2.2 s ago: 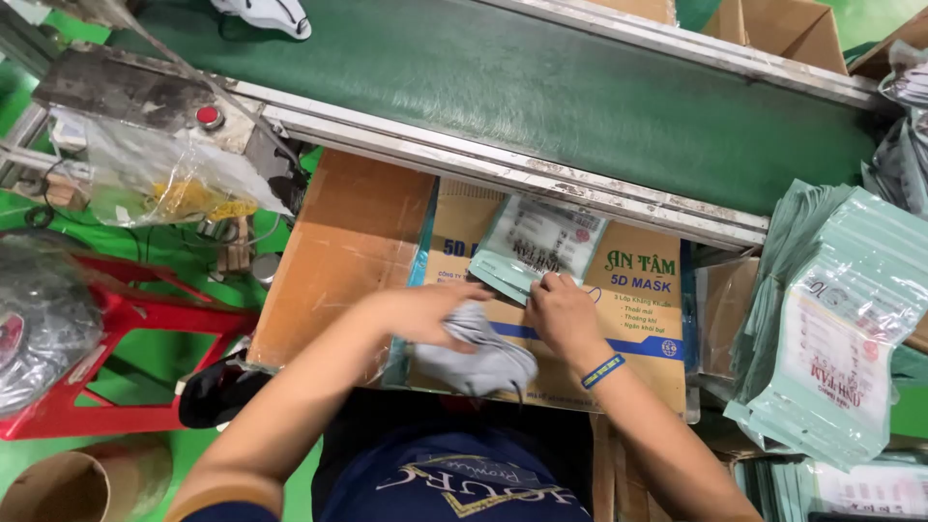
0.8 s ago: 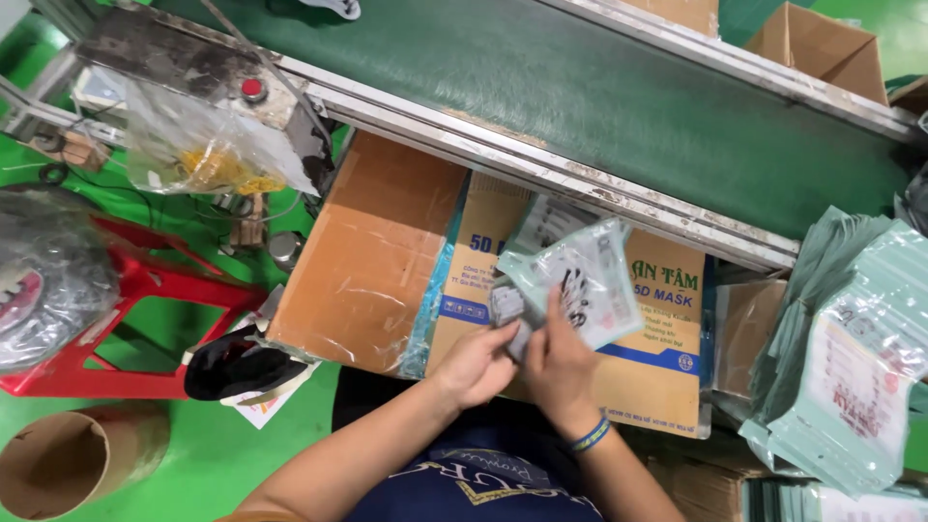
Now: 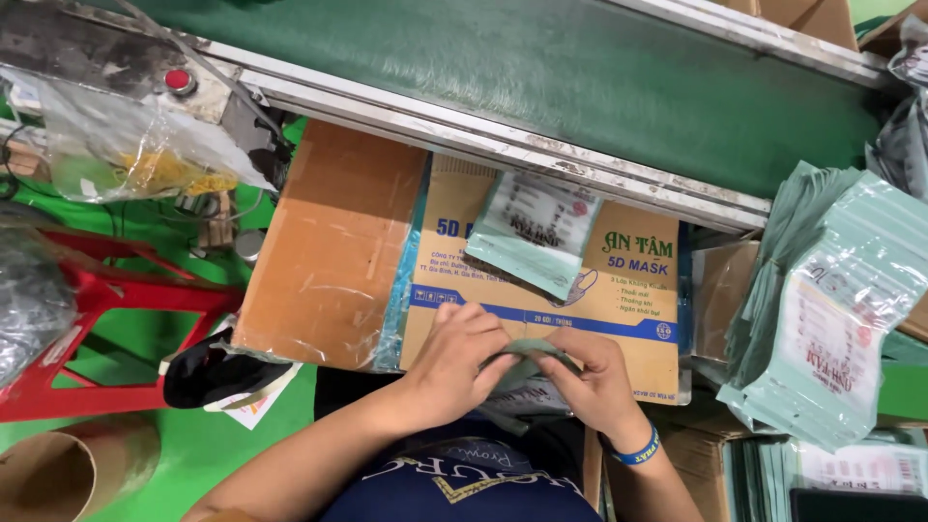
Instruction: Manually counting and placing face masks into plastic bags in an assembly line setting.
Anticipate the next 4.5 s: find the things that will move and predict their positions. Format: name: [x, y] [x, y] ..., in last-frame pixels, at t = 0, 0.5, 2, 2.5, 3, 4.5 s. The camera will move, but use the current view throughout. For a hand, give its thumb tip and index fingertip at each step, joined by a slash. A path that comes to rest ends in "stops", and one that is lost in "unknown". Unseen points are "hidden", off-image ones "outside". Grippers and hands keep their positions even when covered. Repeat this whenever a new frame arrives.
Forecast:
stack of grey face masks: hidden outside [394, 22] [545, 161] [548, 290] [463, 290]
left hand: [511, 363]/[510, 350] [499, 370]/[485, 362] [389, 26]/[421, 14] [519, 214]/[510, 136] [501, 363]/[557, 263] [443, 284]/[447, 267]
right hand: [541, 361]/[537, 351] [582, 367]/[572, 362] unknown

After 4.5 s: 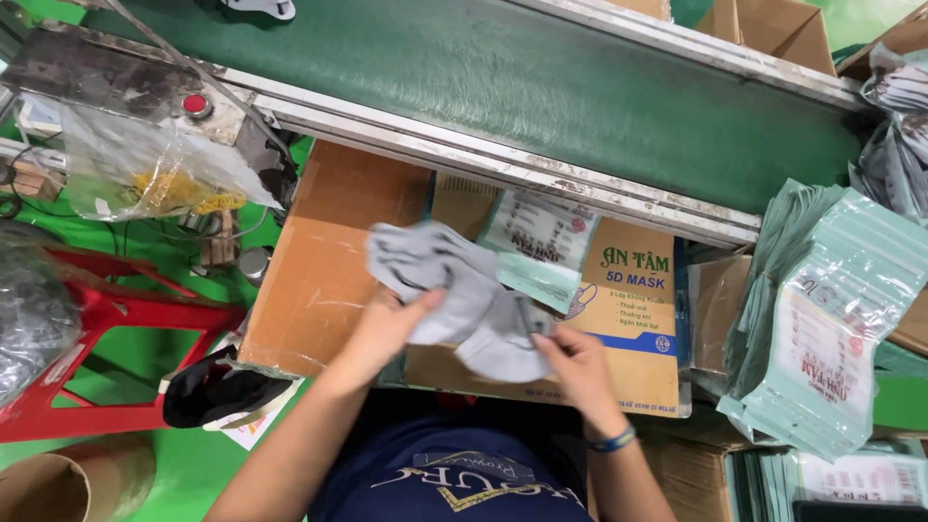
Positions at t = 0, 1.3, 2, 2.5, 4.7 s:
stack of grey face masks: [457, 302] [484, 345] [507, 372] [485, 332] hidden
mint green printed plastic bag: [541, 244] [541, 244] [541, 247] [527, 304] hidden
left hand: [439, 297]/[442, 281] [461, 396]/[462, 312] [489, 363]/[504, 329] [471, 334]/[487, 315] [436, 156]/[420, 99]
right hand: [537, 341]/[535, 348] [479, 380]/[476, 347] [533, 296]/[535, 291] [549, 290]/[532, 279] [909, 284]/outside

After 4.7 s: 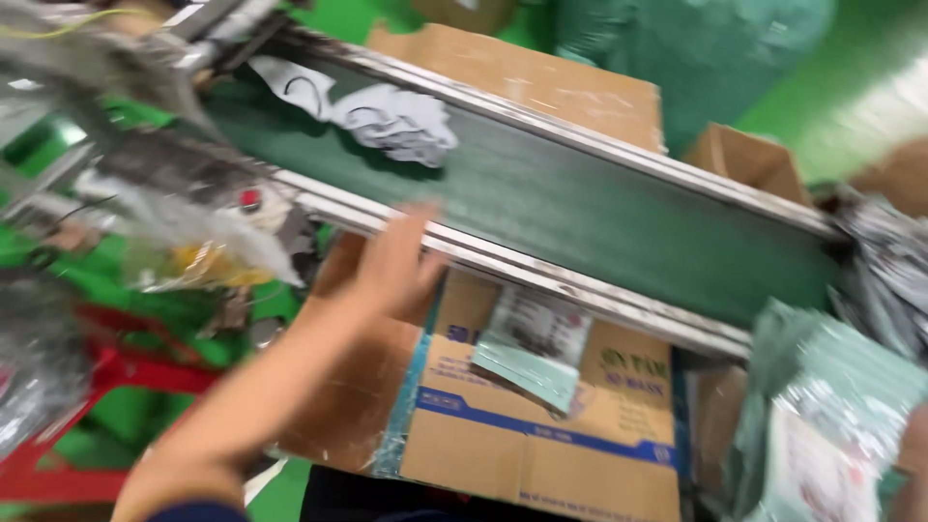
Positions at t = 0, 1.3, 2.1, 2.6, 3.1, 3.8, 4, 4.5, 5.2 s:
stack of grey face masks: [396, 123] [506, 241] [479, 388] [526, 435] [487, 425] [485, 384] [475, 364] [531, 478] [541, 466]
mint green printed plastic bag: [532, 345] [532, 345] [532, 345] [532, 345] [528, 326] [540, 384] [560, 359] [532, 477] [520, 468]
left hand: [444, 255]/[434, 207] [466, 287]/[458, 231] [460, 439]/[476, 346] [480, 476]/[485, 389] [466, 428]/[499, 367] [474, 393]/[489, 374] [486, 372]/[497, 356] [511, 476]/[522, 454] [488, 447]/[488, 438]
right hand: [898, 408]/[914, 390] [448, 371]/[506, 293] [481, 438]/[499, 367] [498, 450]/[489, 427] [530, 379]/[528, 367] [545, 369]/[531, 356] [503, 378]/[509, 346] [524, 445]/[524, 410] [553, 444]/[542, 436]

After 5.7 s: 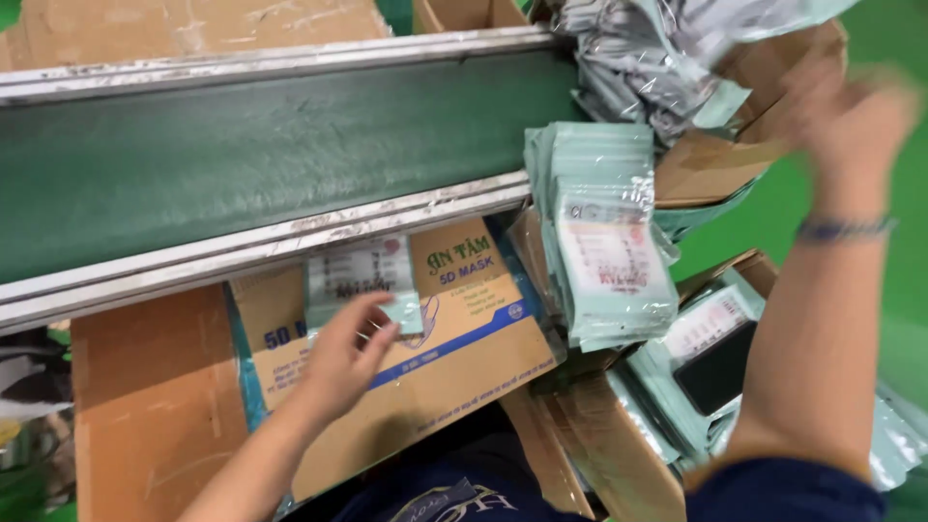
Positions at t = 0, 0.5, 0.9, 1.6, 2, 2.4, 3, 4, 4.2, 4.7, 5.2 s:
bundle of mint green plastic bags: [609, 246] [609, 246] [621, 243] [450, 333] [392, 326] [349, 405] [435, 340] [404, 323] stops
stack of grey face masks: outside outside outside outside outside outside outside [166, 113] [220, 254] outside [145, 512]
left hand: [391, 324]/[386, 291] [550, 209]/[547, 216] [582, 218]/[558, 216] [467, 279]/[473, 257] [299, 351]/[247, 320] [221, 332]/[207, 337] outside [211, 149]/[180, 103] [310, 289]/[254, 229] [220, 496]/[73, 374] [244, 464]/[234, 405]
right hand: [821, 84]/[794, 100] [614, 208]/[617, 210] [646, 177]/[662, 169] [605, 298]/[683, 218] [437, 347]/[427, 327] [395, 388]/[387, 375] [465, 326]/[458, 313] [350, 289]/[347, 231] [296, 320]/[291, 288] [287, 452]/[273, 420] [287, 464]/[236, 367]

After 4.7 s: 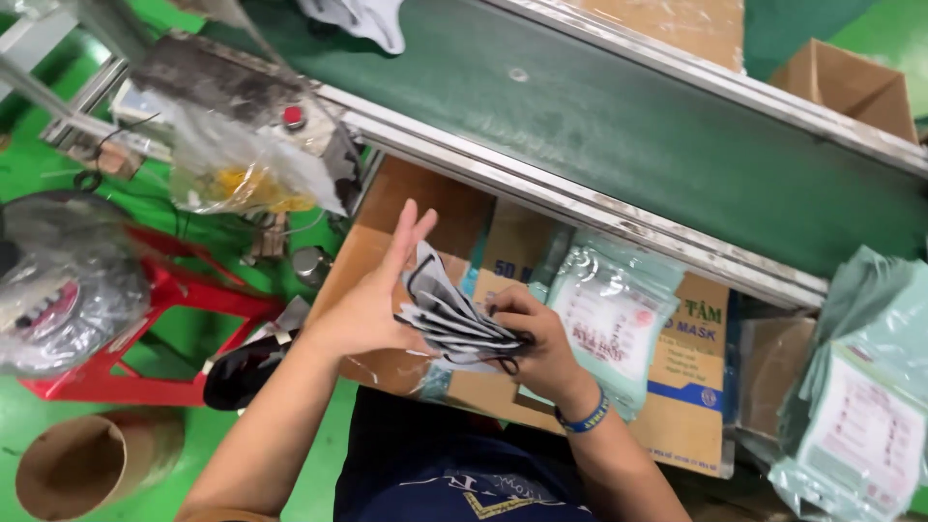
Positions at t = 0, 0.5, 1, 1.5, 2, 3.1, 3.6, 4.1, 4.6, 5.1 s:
stack of grey face masks: [457, 316] [425, 325] [429, 333] [434, 340] [446, 333] [511, 351] [565, 456] [554, 342] [584, 437] [592, 441]
mint green printed plastic bag: hidden hidden hidden hidden hidden [597, 327] [599, 325] [694, 341] [580, 430] [582, 426]
left hand: [440, 352]/[412, 204] [429, 343]/[437, 296] [427, 354]/[420, 271] [434, 358]/[423, 303] [441, 339]/[437, 284] [483, 372]/[501, 303] [542, 437]/[537, 420] [556, 350]/[551, 335] [570, 437]/[591, 417] [564, 399]/[565, 384]
right hand: [476, 358]/[485, 327] [463, 367]/[473, 270] [457, 352]/[455, 319] [480, 359]/[454, 302] [462, 357]/[459, 326] [594, 388]/[595, 367] [587, 360]/[576, 334] [590, 344]/[589, 320] [577, 408]/[600, 337] [599, 397]/[599, 389]

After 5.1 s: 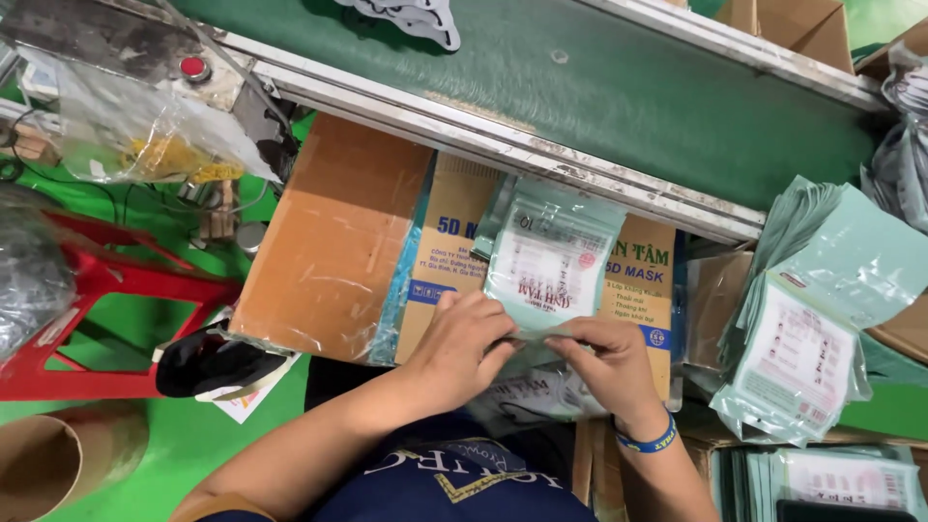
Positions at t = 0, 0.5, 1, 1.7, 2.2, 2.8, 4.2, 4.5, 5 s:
stack of grey face masks: [406, 17] [406, 17] [406, 17] [406, 17] [400, 3] [487, 163] [368, 306] [385, 323] [425, 310]
left hand: [513, 354]/[513, 340] [503, 353]/[494, 345] [509, 358]/[501, 350] [446, 175]/[439, 160] [399, 54]/[422, 15] [504, 217]/[488, 153] [383, 338]/[371, 264] [386, 317]/[383, 278] [400, 372]/[418, 334]
right hand: [550, 349]/[549, 341] [577, 344]/[572, 330] [559, 366]/[550, 356] [776, 191]/[769, 186] [759, 289]/[755, 277] [468, 251]/[483, 207] [406, 333]/[396, 277] [422, 325]/[406, 281] [405, 360]/[400, 328]

